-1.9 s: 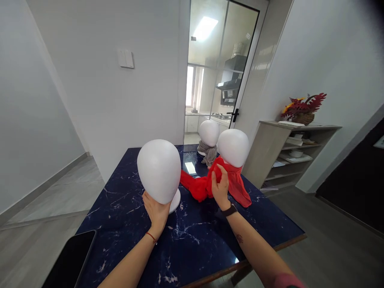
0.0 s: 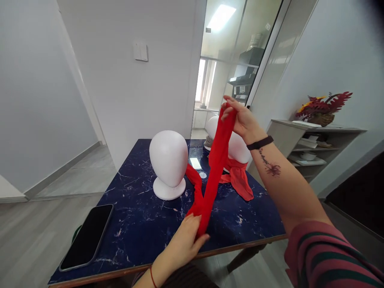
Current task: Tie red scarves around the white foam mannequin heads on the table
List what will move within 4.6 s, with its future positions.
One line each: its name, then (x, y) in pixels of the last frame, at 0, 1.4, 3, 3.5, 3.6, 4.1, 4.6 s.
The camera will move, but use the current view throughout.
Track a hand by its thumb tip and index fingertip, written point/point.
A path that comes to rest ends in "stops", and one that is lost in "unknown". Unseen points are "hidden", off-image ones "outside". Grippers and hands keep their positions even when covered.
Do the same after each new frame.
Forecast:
bright red scarf: (213, 174) (218, 151) (192, 164) (193, 171) (193, 171) (194, 151) (193, 173)
left hand: (210, 236)/(210, 225) (137, 185)/(146, 195) (132, 175)/(135, 166) unknown
right hand: (226, 100)/(224, 99) (233, 138)/(233, 154) (175, 131)/(177, 136) (164, 133)/(164, 138) (164, 130)/(164, 136) (189, 129)/(191, 134) (195, 164)/(195, 167)

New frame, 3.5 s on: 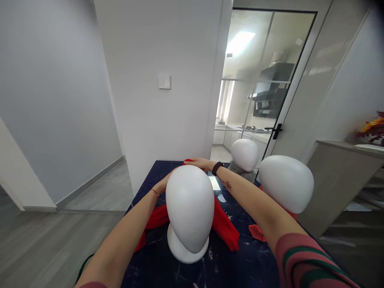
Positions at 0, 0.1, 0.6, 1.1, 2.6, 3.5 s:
bright red scarf: (221, 220) (220, 220) (221, 190) (222, 224) (217, 243) (214, 242)
right hand: (184, 163)/(184, 168) (183, 160)/(183, 166) (213, 157)/(215, 163) (222, 207)/(222, 211) (219, 264)/(217, 234) (199, 255)/(203, 230)

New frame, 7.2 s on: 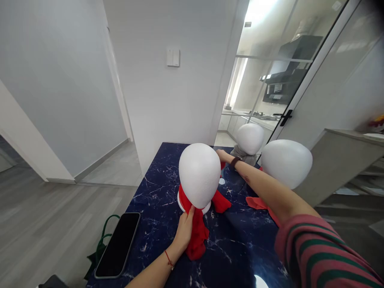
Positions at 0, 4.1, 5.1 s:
bright red scarf: (197, 222) (259, 223) (200, 217)
left hand: (195, 206)/(198, 220) (195, 212)/(200, 211) (197, 206)/(201, 215)
right hand: (211, 161)/(218, 163) (350, 269)/(299, 251) (229, 166)/(230, 168)

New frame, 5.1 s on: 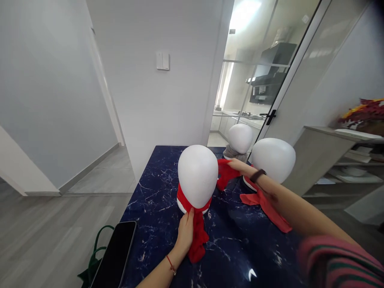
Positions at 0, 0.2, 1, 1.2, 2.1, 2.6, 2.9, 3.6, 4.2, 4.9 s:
bright red scarf: (198, 219) (199, 219) (210, 223) (212, 219) (194, 232) (196, 225) (196, 225) (195, 221) (205, 222) (204, 222)
left hand: (194, 208)/(199, 217) (194, 207)/(200, 216) (189, 223)/(190, 217) (182, 216)/(184, 217) (180, 218)/(191, 214) (191, 236)/(199, 228) (189, 237)/(192, 228) (161, 229)/(156, 221) (198, 227)/(206, 207) (194, 219)/(204, 209)
right hand: (223, 166)/(224, 168) (242, 214)/(235, 210) (211, 232)/(208, 226) (214, 230)/(209, 230) (196, 228)/(194, 226) (200, 209)/(189, 215) (201, 221)/(198, 222) (196, 222)/(194, 213) (201, 218)/(198, 214) (203, 217)/(201, 214)

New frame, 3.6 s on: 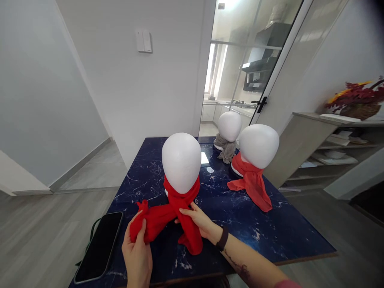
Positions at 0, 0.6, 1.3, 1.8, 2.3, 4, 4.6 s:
bright red scarf: (178, 208) (187, 209) (187, 209) (188, 208) (184, 209) (183, 206) (183, 200)
left hand: (143, 218)/(139, 211) (179, 213)/(187, 195) (179, 206)/(189, 197) (182, 205)/(186, 205) (177, 207)/(171, 203) (179, 206)/(172, 199) (149, 199)/(152, 200)
right hand: (180, 209)/(179, 201) (185, 205)/(183, 201) (186, 204)/(186, 201) (186, 205)/(188, 198) (186, 200)/(182, 202) (187, 198)/(184, 197) (188, 205)/(191, 196)

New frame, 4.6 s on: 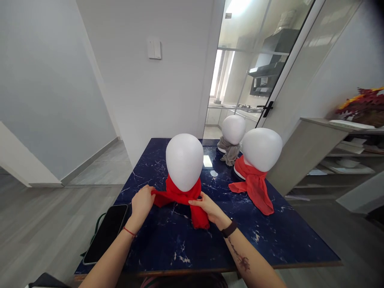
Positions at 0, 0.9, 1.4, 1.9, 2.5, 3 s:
white foam mannequin head: (184, 165) (184, 165) (184, 165) (184, 165) (182, 163) (325, 185)
bright red scarf: (185, 198) (184, 205) (185, 208) (184, 211) (186, 211) (272, 238)
left hand: (152, 194)/(155, 195) (175, 197)/(175, 202) (184, 204)/(174, 197) (166, 188)/(160, 180) (170, 184)/(173, 180) (253, 245)/(235, 209)
right hand: (189, 202)/(192, 194) (190, 195)/(194, 200) (183, 239)/(181, 223) (203, 185)/(200, 182) (200, 184)/(199, 183) (287, 223)/(280, 213)

